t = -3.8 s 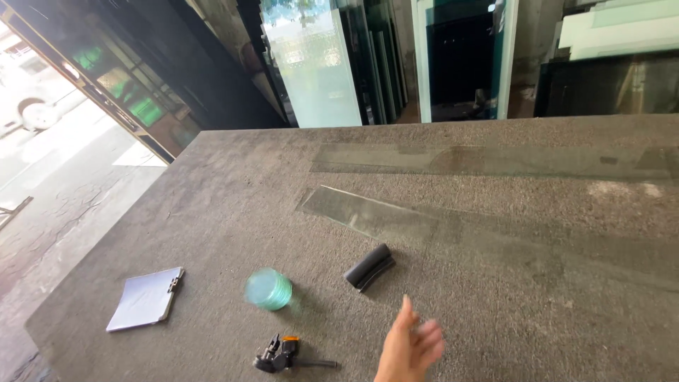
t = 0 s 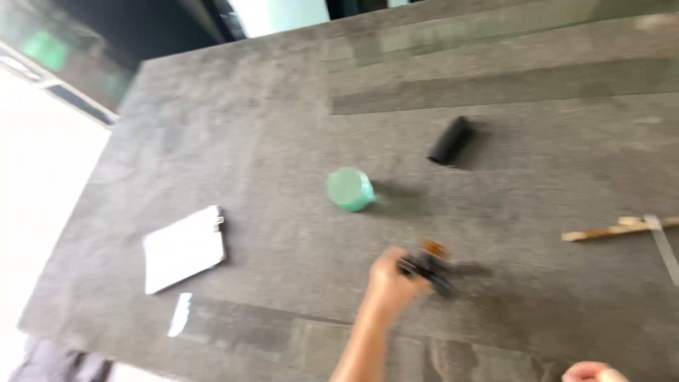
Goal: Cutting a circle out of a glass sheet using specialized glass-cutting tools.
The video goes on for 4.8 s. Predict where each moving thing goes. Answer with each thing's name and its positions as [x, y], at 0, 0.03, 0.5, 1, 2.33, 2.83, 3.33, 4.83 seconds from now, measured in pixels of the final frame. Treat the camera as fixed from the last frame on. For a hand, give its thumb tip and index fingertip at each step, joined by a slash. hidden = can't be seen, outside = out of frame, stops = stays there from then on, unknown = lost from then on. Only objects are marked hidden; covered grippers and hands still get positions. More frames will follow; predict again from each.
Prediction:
black circle glass cutter with amber cap: [428, 267] [443, 282] outside outside hidden hidden outside outside
left hand: [424, 285]/[413, 265] [440, 297]/[429, 276] outside outside unknown
right hand: [595, 356]/[566, 362] [595, 356]/[566, 362] outside outside unknown

